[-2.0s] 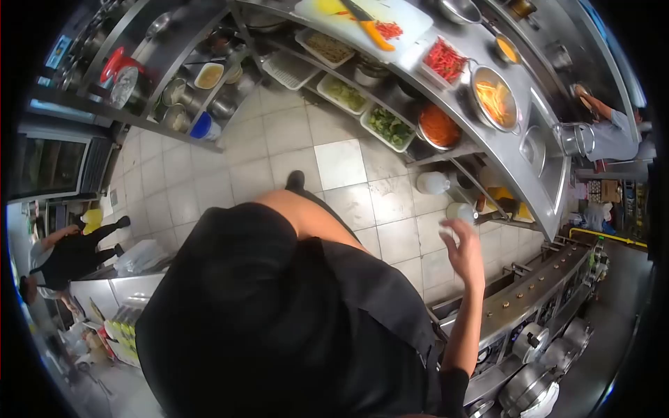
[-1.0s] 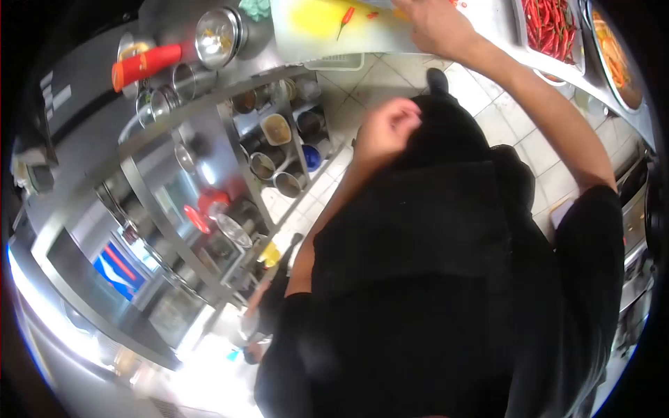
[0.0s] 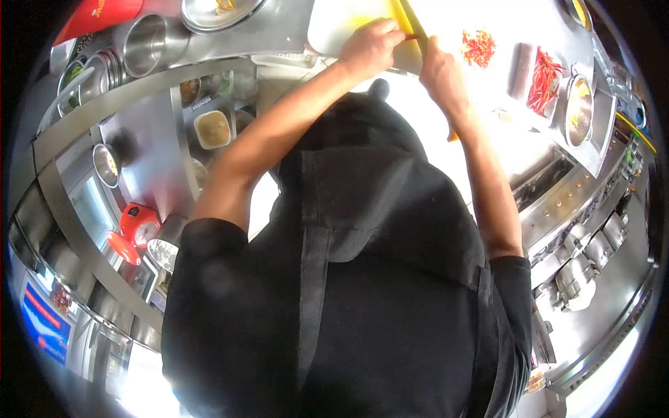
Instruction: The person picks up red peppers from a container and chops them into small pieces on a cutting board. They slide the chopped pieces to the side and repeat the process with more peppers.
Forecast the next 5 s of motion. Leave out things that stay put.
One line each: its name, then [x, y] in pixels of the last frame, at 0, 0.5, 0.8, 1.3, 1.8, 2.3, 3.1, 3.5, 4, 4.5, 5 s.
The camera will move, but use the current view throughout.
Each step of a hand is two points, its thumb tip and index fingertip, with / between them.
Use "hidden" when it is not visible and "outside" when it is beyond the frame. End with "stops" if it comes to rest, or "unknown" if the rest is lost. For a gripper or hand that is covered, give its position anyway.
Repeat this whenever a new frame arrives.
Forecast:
chef's knife with orange handle: [421, 40] [416, 33] [412, 29] [412, 31] [412, 30] [487, 59] [529, 83] [529, 85] [513, 106] [509, 98] [500, 103]
left hand: [394, 44]/[407, 40] [397, 37]/[404, 36] [398, 39]/[404, 36] [400, 36]/[406, 34] [396, 36]/[403, 34] outside [503, 189]/[501, 184] [527, 196]/[526, 194] [550, 107]/[550, 109] [562, 86]/[560, 81] [573, 69]/[571, 67]
right hand: [430, 60]/[433, 49] [427, 57]/[426, 47] [424, 58]/[424, 46] [417, 55]/[419, 41] [413, 48]/[414, 40] [482, 74]/[483, 62] [525, 108]/[523, 88] [527, 107]/[523, 87] [512, 125]/[506, 98] [506, 123]/[504, 101] [497, 120]/[496, 101]

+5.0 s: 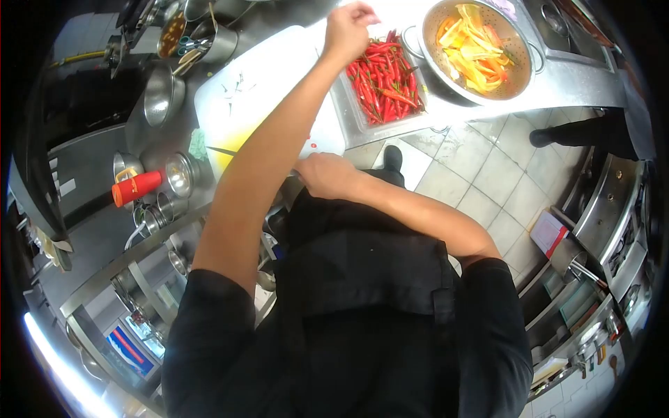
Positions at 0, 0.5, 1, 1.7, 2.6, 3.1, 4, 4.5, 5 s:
chef's knife with orange handle: [293, 170] [291, 173] [289, 173] [292, 169] hidden hidden [278, 174] [294, 175] [296, 176]
left hand: [377, 23]/[379, 22] [380, 46]/[378, 41] [370, 62]/[372, 60] [393, 58]/[395, 56] [232, 64]/[239, 61] [219, 151]/[216, 145] [341, 66]/[351, 56] [393, 76]/[395, 68] [389, 77]/[393, 72]
right hand: [309, 182]/[298, 167] [318, 189]/[310, 176] [317, 186]/[307, 175] [319, 188]/[307, 173] [291, 172]/[287, 156] [278, 173]/[283, 168] [303, 192]/[296, 178] [322, 196]/[314, 181] [325, 196]/[314, 182]

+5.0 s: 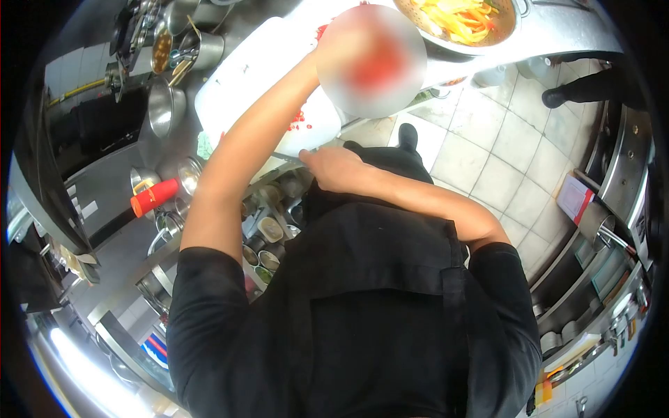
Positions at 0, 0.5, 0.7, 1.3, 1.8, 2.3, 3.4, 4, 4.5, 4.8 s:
chef's knife with orange handle: [292, 158] [299, 167] [261, 158] [282, 164] [281, 156] [279, 154] [290, 171] [290, 170] [294, 173] [306, 168]
left hand: [368, 45]/[370, 39] [389, 33]/[380, 34] [397, 37]/[379, 42] [228, 104]/[226, 101] [235, 104]/[234, 102] [299, 87]/[291, 89] [356, 32]/[353, 18] [358, 30]/[363, 28] [349, 63]/[351, 58] [330, 63]/[331, 60]
right hand: [323, 174]/[311, 161] [324, 178]/[310, 164] [323, 180]/[309, 167] [297, 172]/[297, 162] [290, 166]/[293, 157] [298, 164]/[293, 153] [320, 182]/[311, 171] [324, 177]/[314, 168] [327, 176]/[313, 168] [335, 172]/[326, 162]

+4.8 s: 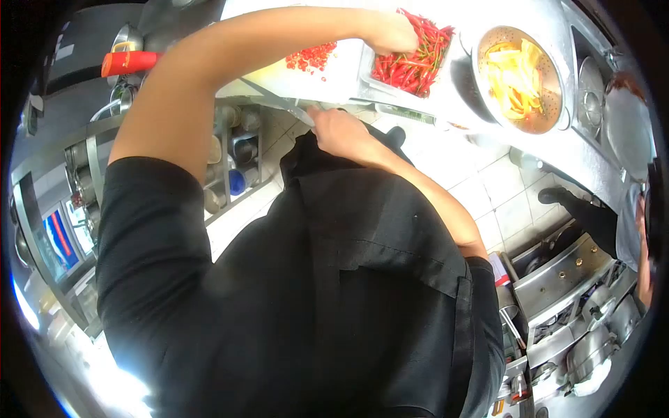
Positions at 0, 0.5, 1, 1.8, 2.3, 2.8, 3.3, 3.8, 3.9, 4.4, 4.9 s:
chef's knife with orange handle: [299, 113] [296, 119] [292, 116] [303, 109] [303, 111] [276, 84] [287, 76] [295, 85] [302, 90] [311, 100] [311, 107]
handful of red chili peppers: hidden hidden [397, 17] [404, 14] [331, 4] [281, 6] [247, 12] [238, 13] stops
small bunch of red chili peppers: hidden hidden hidden hidden hidden hidden hidden outside [395, 0] [402, 5] [410, 17]
left hand: [385, 43]/[387, 41] [394, 39]/[402, 36] [388, 51]/[393, 50] [411, 44]/[416, 41] [410, 61]/[414, 54] outside [250, 19]/[253, 10] [399, 27]/[416, 30] [415, 33]/[429, 36] [419, 42]/[423, 42] [418, 28]/[424, 25]
right hand: [323, 132]/[320, 119] [314, 135]/[315, 124] [310, 132]/[311, 120] [324, 131]/[320, 115] [318, 127]/[318, 112] [280, 97]/[286, 93] [289, 97]/[296, 90] [301, 103]/[306, 97] [309, 110]/[314, 102] [325, 125]/[327, 111] [323, 133]/[319, 115]

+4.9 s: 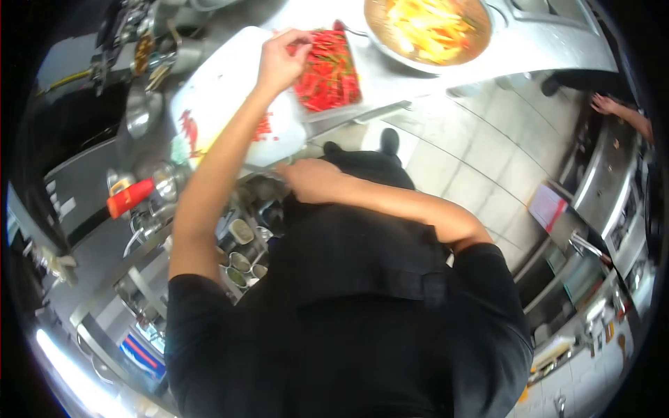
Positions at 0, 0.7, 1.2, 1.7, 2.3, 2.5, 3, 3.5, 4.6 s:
chef's knife with orange handle: [272, 173] [272, 187] [275, 184] [274, 171] [280, 176] [280, 174] [280, 168] [280, 166] [248, 163]
small bunch of red chili peppers: [293, 46] [282, 42] [305, 40] [285, 40] [296, 33] [285, 42] [286, 43] [277, 47] [216, 138]
left hand: [306, 48]/[308, 42] [324, 56]/[330, 52] [307, 46]/[310, 41] [310, 67]/[319, 65] [297, 26]/[295, 29] [329, 43]/[330, 46] [329, 59]/[331, 58] [317, 58]/[319, 54] [201, 166]/[182, 156]
right hand: [294, 188]/[282, 175] [301, 197]/[291, 183] [304, 194]/[294, 182] [301, 183]/[296, 171] [299, 186]/[296, 174] [299, 187]/[296, 175] [305, 181]/[296, 167] [303, 179]/[296, 166] [252, 176]/[258, 175]

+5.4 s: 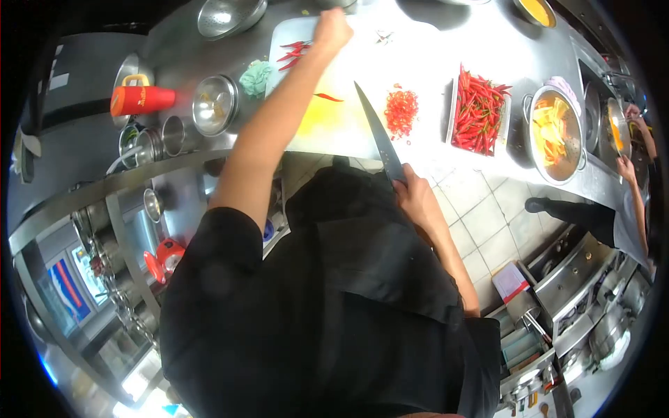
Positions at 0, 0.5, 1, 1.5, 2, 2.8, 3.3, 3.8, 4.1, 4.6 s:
chef's knife with orange handle: [393, 167] [407, 161] [389, 143] [382, 137] [382, 141] [387, 125] [380, 113] [374, 112] [375, 111] [368, 112]
small bunch of red chili peppers: [327, 97] [327, 97] [327, 97] [325, 79] [358, 90] [360, 112] stops
left hand: [348, 26]/[345, 19] [373, 26]/[370, 25] [316, 58]/[310, 57] [312, 85]/[321, 81] [342, 91]/[340, 86] [356, 118]/[358, 107] [350, 114]/[357, 107] [351, 113]/[357, 110] stops
right hand: [397, 182]/[403, 175] [410, 174]/[415, 167] [390, 156]/[394, 152] [377, 149]/[385, 148] [378, 152]/[385, 148] [394, 141]/[396, 131] [384, 129]/[389, 124] [381, 131]/[383, 127] [380, 132]/[384, 126] [372, 133]/[376, 125]

